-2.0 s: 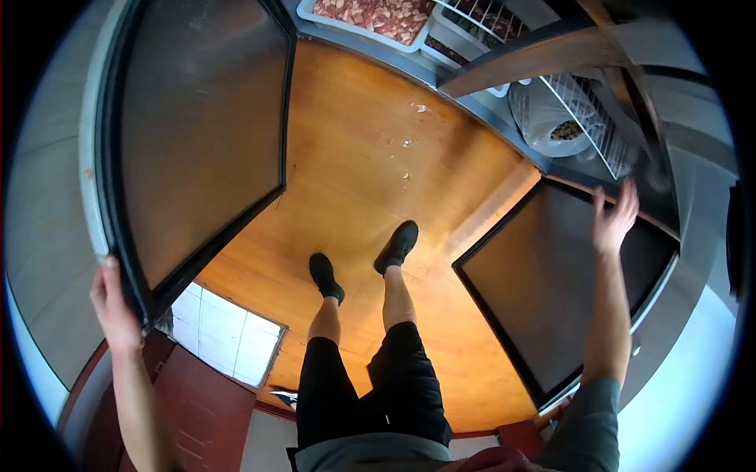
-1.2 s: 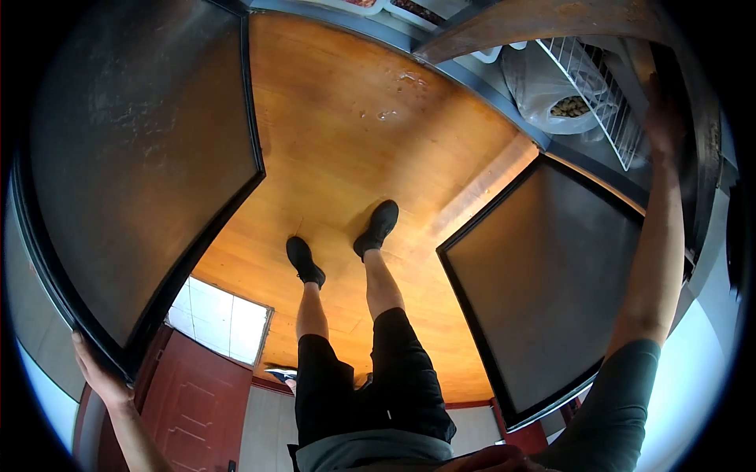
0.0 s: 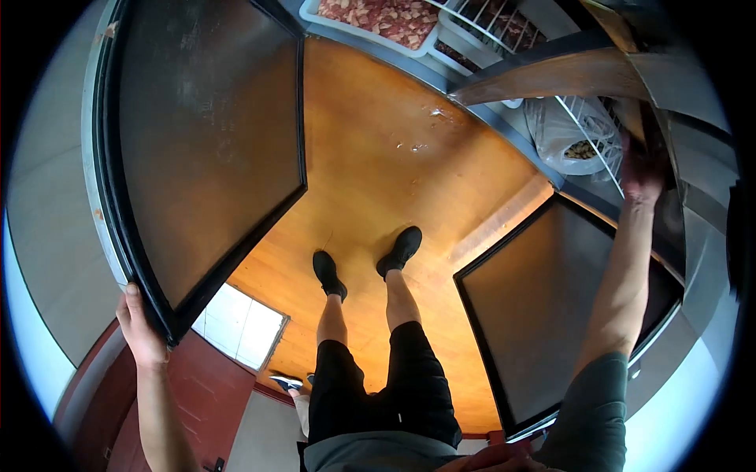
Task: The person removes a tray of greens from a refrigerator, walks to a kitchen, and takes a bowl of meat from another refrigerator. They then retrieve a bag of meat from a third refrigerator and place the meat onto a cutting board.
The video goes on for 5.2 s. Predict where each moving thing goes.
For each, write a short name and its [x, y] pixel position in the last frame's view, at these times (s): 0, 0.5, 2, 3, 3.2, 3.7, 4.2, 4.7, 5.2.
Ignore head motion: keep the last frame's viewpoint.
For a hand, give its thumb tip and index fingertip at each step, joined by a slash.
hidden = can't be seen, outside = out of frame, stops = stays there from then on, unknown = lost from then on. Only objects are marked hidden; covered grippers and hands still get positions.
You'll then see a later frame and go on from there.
steel refrigerator door with black gasket: [201, 142] [203, 128] [323, 95] [213, 173] [219, 164] [215, 158] [217, 144] [239, 103] [293, 39]
metal bowl of sliced meat: [632, 124] [597, 191] [487, 260] [532, 235] [598, 198] [624, 128] hidden hidden hidden
left hand: [127, 282]/[147, 288] [127, 281]/[151, 288] [524, 269]/[518, 231] [154, 241]/[111, 222] [155, 236]/[111, 218] [167, 232]/[113, 210] [171, 232]/[113, 210] [212, 227]/[126, 206] [347, 129]/[290, 112]
right hand: [663, 144]/[652, 123] [575, 261]/[577, 238] [516, 320]/[516, 296] [538, 311]/[544, 288] [582, 285]/[585, 260] [651, 162]/[644, 140] [657, 138]/[648, 126] [575, 265]/[577, 252] [575, 384]/[571, 375]

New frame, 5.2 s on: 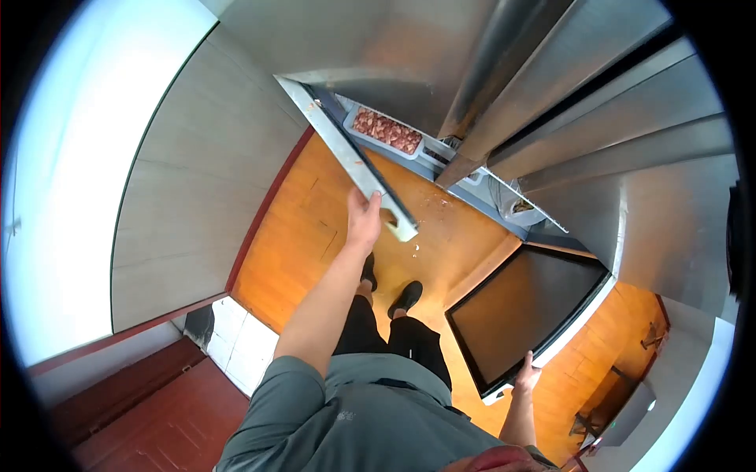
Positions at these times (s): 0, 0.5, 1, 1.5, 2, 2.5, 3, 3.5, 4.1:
steel refrigerator door with black gasket: [348, 156] [368, 134] stops
steel refrigerator door with black gasket: [528, 315] [521, 257] [530, 233] stops
steel refrigerator door with dark inner panel: [638, 195] [638, 195] [721, 222] [647, 401] [621, 413] [652, 393] stops
left hand: [376, 195]/[357, 190] [284, 238]/[283, 246] [287, 200]/[288, 205] [415, 173]/[414, 163] [587, 216]/[615, 205] unknown
right hand: [531, 353]/[531, 353] [507, 277]/[513, 277] [584, 160]/[611, 167] [496, 408]/[506, 398] [509, 463]/[507, 456] [589, 294]/[594, 295] [684, 246]/[690, 250] [686, 199]/[690, 198] [674, 192]/[677, 193]

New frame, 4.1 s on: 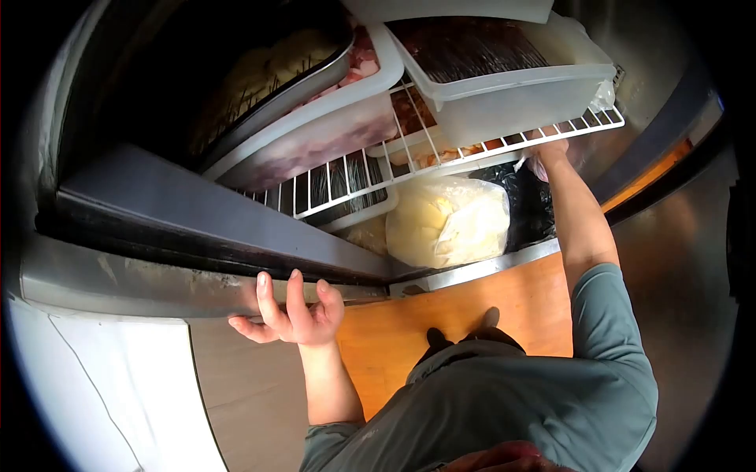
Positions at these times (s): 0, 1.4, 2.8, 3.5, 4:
steel refrigerator door with dark inner panel: [673, 277] [673, 277] [673, 277] [568, 321] [481, 161]
plastic bag of red meat: [537, 163] [564, 250] [421, 388] [335, 420] [340, 422]
left hand: [318, 282]/[295, 275] [325, 296]/[307, 285] [412, 400]/[406, 396] [330, 432]/[326, 432] [336, 436]/[334, 438]
right hand: [528, 133]/[535, 124] [592, 244]/[584, 247] [573, 433]/[583, 427] [449, 398]/[459, 383] [416, 253]/[428, 240]

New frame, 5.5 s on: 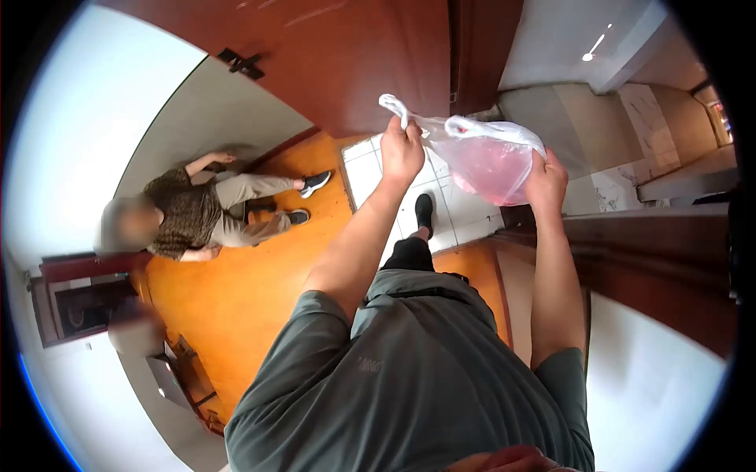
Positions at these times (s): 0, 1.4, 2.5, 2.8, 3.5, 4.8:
plastic bag of red meat: [488, 162] [617, 46] [709, 134] [727, 170] hidden hidden
left hand: [418, 123]/[419, 128] [619, 20]/[622, 26] [716, 148]/[715, 150] unknown
right hand: [536, 151]/[536, 147] [626, 89]/[625, 90] unknown

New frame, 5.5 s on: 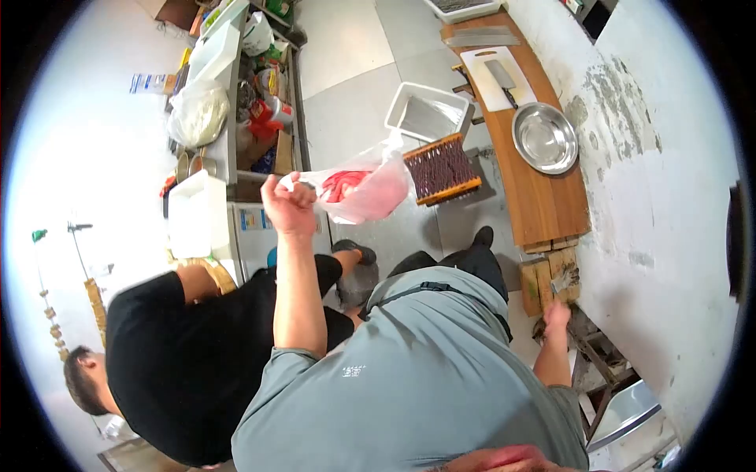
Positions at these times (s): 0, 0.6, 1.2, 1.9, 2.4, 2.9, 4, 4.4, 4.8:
plastic bag of red meat: [364, 189] [304, 79] [277, 49] [299, 4] outside [385, 4] outside outside outside
left hand: [270, 177]/[297, 177] [250, 82]/[264, 84] [232, 35]/[246, 37] outside outside outside outside outside outside
right hand: [553, 298]/[550, 305] [483, 251]/[482, 258] [476, 185]/[475, 190] [386, 145]/[389, 153] [376, 148]/[376, 155] [331, 144]/[330, 153] [325, 134]/[326, 143] [361, 127]/[363, 137] [334, 127]/[336, 138]

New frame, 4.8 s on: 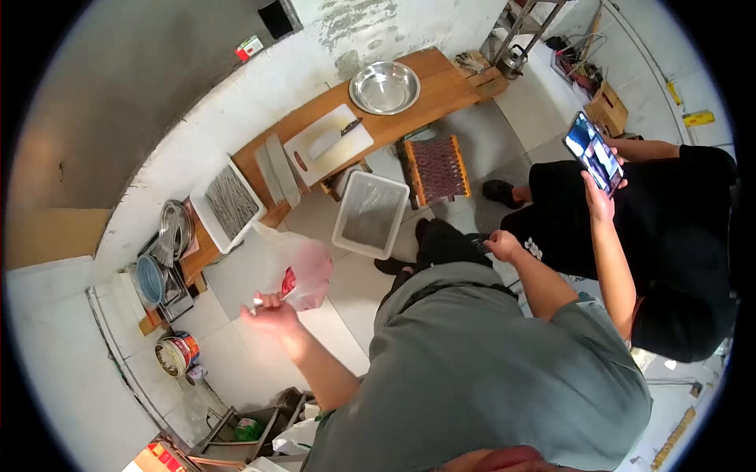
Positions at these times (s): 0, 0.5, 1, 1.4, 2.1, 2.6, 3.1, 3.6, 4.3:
plastic bag of red meat: [298, 269] [269, 286] [273, 288] [291, 261] [272, 257] [250, 310] [242, 259] [276, 115] [311, 85]
left hand: [241, 307]/[259, 300] [238, 332]/[252, 323] [244, 355]/[254, 338] [246, 353]/[257, 330] [243, 354]/[250, 330] [224, 367]/[233, 349] [213, 315]/[226, 298] [225, 139]/[242, 138] [291, 96]/[296, 101]
right hand: [485, 242]/[492, 240] [458, 213]/[465, 213] [434, 176]/[440, 175] [438, 119]/[441, 121] [414, 113]/[420, 116] [421, 174]/[427, 172] [463, 184]/[467, 186] [426, 117]/[431, 123] [407, 103]/[407, 109]

